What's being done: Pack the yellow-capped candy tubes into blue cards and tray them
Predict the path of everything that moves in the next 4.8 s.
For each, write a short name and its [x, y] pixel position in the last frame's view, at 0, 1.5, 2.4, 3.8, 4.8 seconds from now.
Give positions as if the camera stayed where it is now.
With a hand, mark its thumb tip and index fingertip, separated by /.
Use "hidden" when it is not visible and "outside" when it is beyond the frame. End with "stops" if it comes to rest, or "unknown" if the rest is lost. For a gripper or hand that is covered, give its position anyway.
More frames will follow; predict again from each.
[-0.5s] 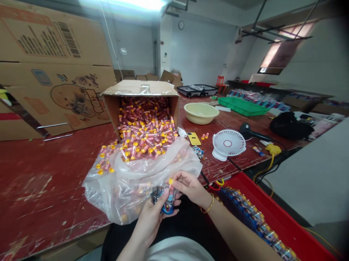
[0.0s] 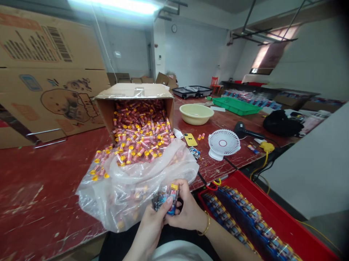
stack of blue cards: [159, 201] [174, 194] [147, 202] [155, 199] [166, 196]
yellow-capped candy tube: hidden hidden hidden [169, 192] [182, 187]
blue packaging card: hidden hidden hidden [168, 202] [180, 194]
left hand: [172, 196]/[176, 196] [185, 194]/[185, 192] [157, 195]/[161, 198] [166, 192]/[171, 192] [176, 191]/[179, 191]
right hand: [168, 216]/[172, 191] [253, 220]/[268, 209] [146, 162]/[150, 157] [164, 214]/[167, 190] [186, 182]/[189, 182]

